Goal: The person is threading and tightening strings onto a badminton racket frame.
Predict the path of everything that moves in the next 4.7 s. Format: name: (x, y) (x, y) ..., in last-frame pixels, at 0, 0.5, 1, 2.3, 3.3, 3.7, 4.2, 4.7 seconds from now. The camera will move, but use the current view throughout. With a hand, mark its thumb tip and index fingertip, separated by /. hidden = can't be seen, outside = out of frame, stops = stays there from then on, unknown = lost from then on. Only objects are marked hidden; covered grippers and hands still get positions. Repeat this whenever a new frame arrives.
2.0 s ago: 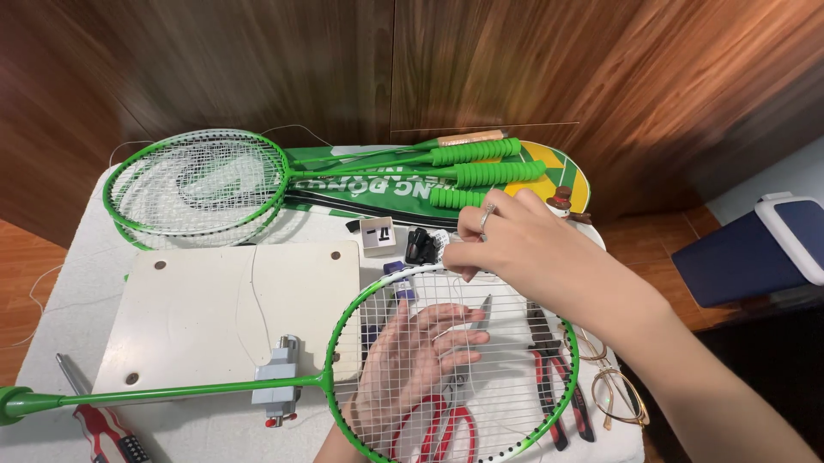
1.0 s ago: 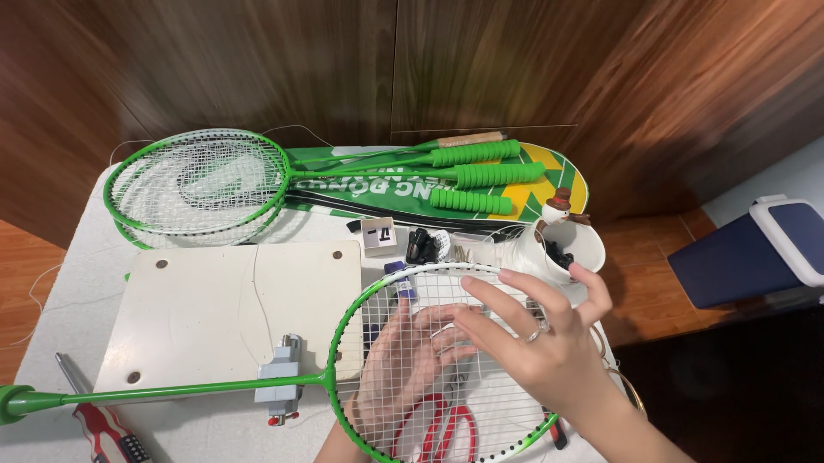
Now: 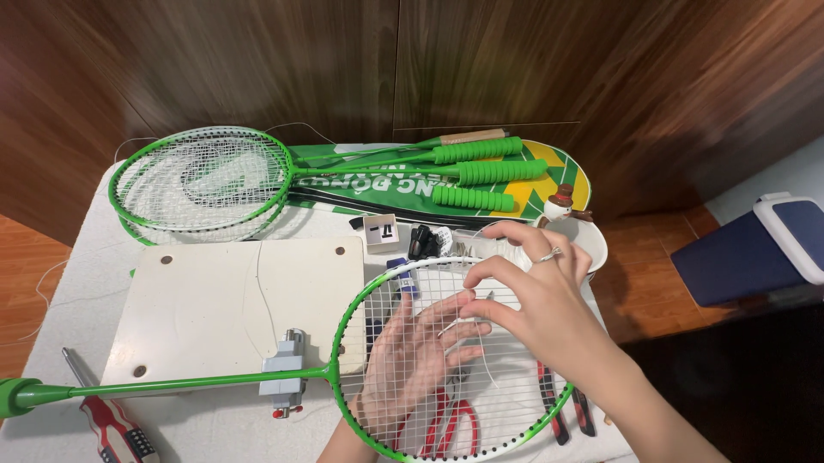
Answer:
thin white racket string: (458, 319) (470, 312) (470, 310) (469, 312) (457, 320) (456, 355) (539, 348) (528, 354)
left hand: (401, 295)/(467, 296) (397, 303)/(469, 306) (398, 306)/(468, 310) (402, 298)/(474, 316) (400, 328)/(483, 343) (397, 306)/(467, 320) (396, 308)/(469, 320) (388, 304)/(466, 328)
right hand: (465, 311)/(475, 293) (476, 313)/(476, 295) (470, 312)/(477, 290) (468, 311)/(474, 294) (464, 341)/(459, 323) (463, 365)/(469, 350) (627, 381)/(614, 372) (589, 354)/(584, 353)

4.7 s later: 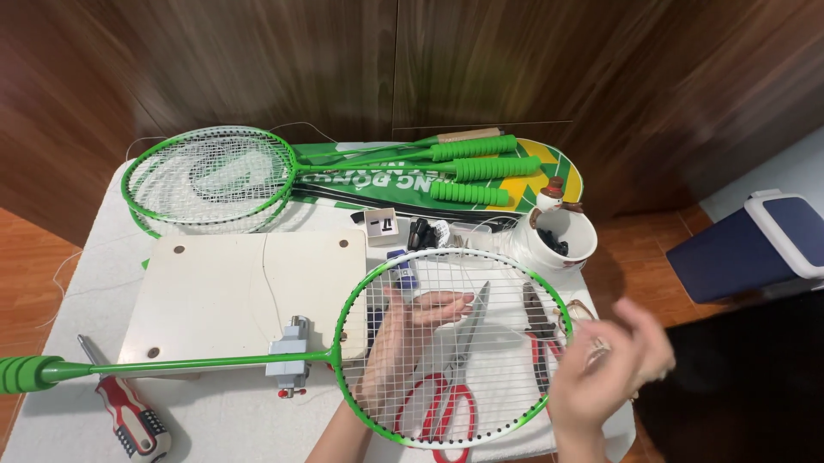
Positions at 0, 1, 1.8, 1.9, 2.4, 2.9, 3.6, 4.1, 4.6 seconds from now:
thin white racket string: (521, 331) (461, 317) (460, 323) (460, 324) (458, 317) (465, 307) (473, 309) (465, 318) (473, 317)
left hand: (389, 287)/(464, 310) (397, 285)/(472, 305) (398, 286)/(469, 309) (397, 286)/(469, 306) (396, 291)/(471, 301) (391, 305)/(468, 308) stops
right hand: (578, 329)/(574, 328) (473, 317)/(480, 310) (477, 319)/(485, 319) (476, 326)/(485, 324) (474, 317)/(486, 276) (469, 307)/(478, 266) (472, 315)/(474, 285) (472, 322)/(469, 316) (483, 340)/(484, 326)

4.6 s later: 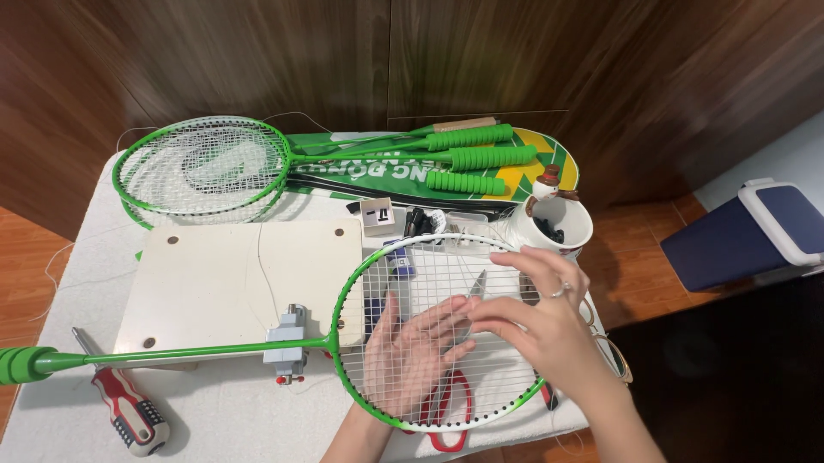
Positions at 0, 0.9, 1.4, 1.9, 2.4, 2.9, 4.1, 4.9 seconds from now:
thin white racket string: (469, 306) (468, 303) (469, 311) (465, 313) (462, 322) (465, 330) (481, 332) (462, 338)
left hand: (389, 293)/(466, 300) (381, 301)/(455, 301) (382, 303)/(453, 308) (397, 311)/(456, 304) (390, 310)/(457, 311) (393, 311)/(458, 310) (391, 317)/(462, 319) (391, 320)/(460, 324)
right hand: (479, 329)/(480, 316) (483, 323)/(483, 309) (490, 319)/(481, 310) (474, 326)/(474, 313) (475, 341)/(462, 330) (472, 354)/(465, 338) (491, 341)/(490, 330) (463, 362)/(462, 348)

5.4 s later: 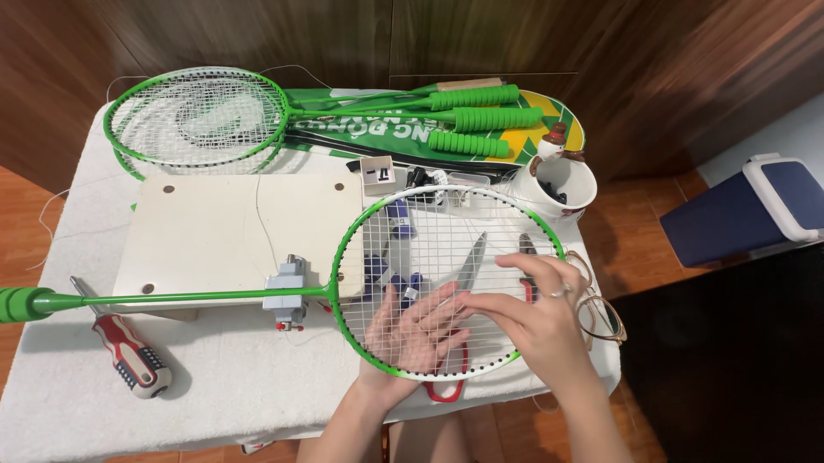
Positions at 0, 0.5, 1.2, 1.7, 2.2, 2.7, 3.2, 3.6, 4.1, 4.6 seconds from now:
thin white racket string: (462, 300) (463, 303) (472, 298) (460, 311) (457, 312) (461, 315) (461, 312) (458, 313) (470, 314) (454, 350)
right hand: (479, 310)/(473, 298) (468, 310)/(478, 298) (478, 304)/(481, 293) (479, 324)/(467, 315) (471, 323)/(465, 315) (470, 317)/(473, 318) (474, 324)/(477, 316) (465, 326)/(477, 320) (473, 319)/(482, 316) (454, 352)/(463, 351)

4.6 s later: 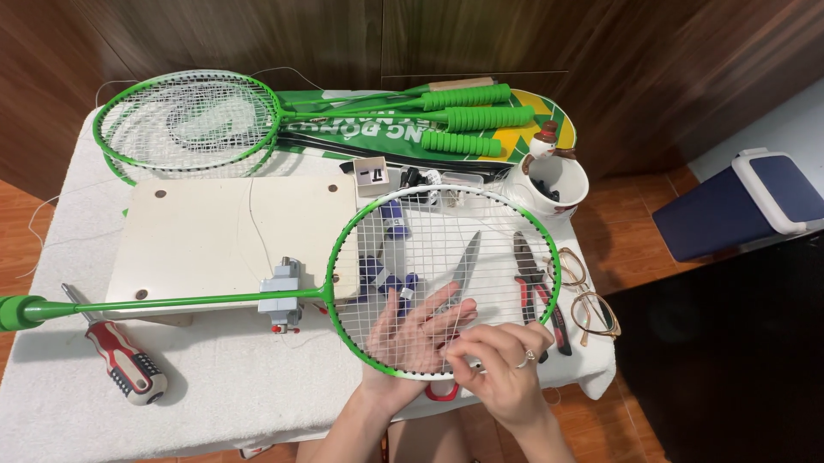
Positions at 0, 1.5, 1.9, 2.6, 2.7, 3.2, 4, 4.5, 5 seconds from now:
thin white racket string: (448, 347) (454, 321) (462, 310) (459, 298) (460, 299) (457, 294) (464, 309) (467, 319) (455, 318)
left hand: (389, 289)/(457, 287) (381, 301)/(445, 297) (375, 302)/(441, 297) (374, 294)/(453, 300) (372, 295)/(451, 302) (368, 300)/(439, 291) (374, 299)/(448, 302) (380, 291)/(455, 297) (381, 297)/(448, 303)
right hand: (448, 349)/(457, 349) (464, 327)/(468, 317) (472, 316)/(474, 299) (481, 302)/(474, 292) (481, 304)/(475, 296) (480, 300)/(472, 295) (495, 320)/(472, 303) (475, 332)/(477, 317) (474, 333)/(466, 320)

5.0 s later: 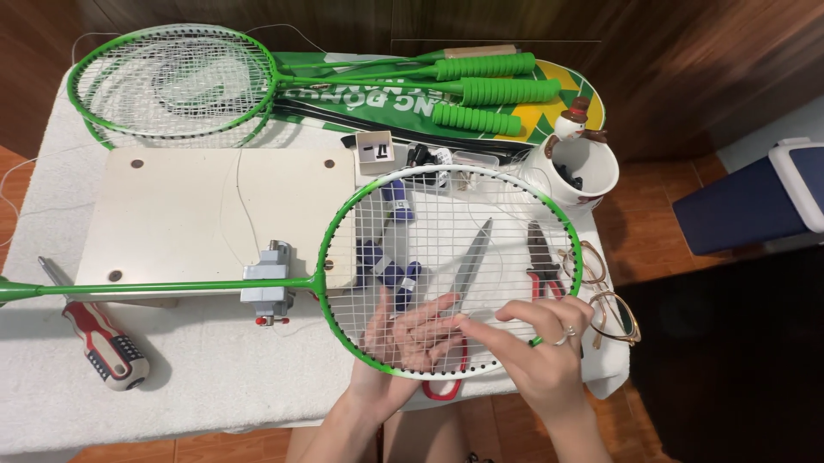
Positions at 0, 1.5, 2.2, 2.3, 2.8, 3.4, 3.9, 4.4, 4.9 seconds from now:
thin white racket string: (457, 319) (463, 329) (458, 333) (459, 331) (452, 342) (453, 342) (453, 344) (452, 346) (450, 350)
left hand: (378, 290)/(450, 299) (375, 317)/(440, 310) (370, 316)/(446, 318) (370, 315)/(445, 318) (377, 315)/(446, 312) (378, 318)/(447, 315) (377, 322)/(440, 311) (372, 321)/(436, 309) (379, 325)/(440, 312)
right hand: (478, 337)/(470, 324) (494, 361)/(479, 334) (492, 359)/(472, 333) (496, 356)/(473, 332) (479, 351)/(458, 342) (489, 358)/(461, 346) (480, 355)/(462, 339) (484, 366)/(462, 344) (470, 364)/(458, 349)

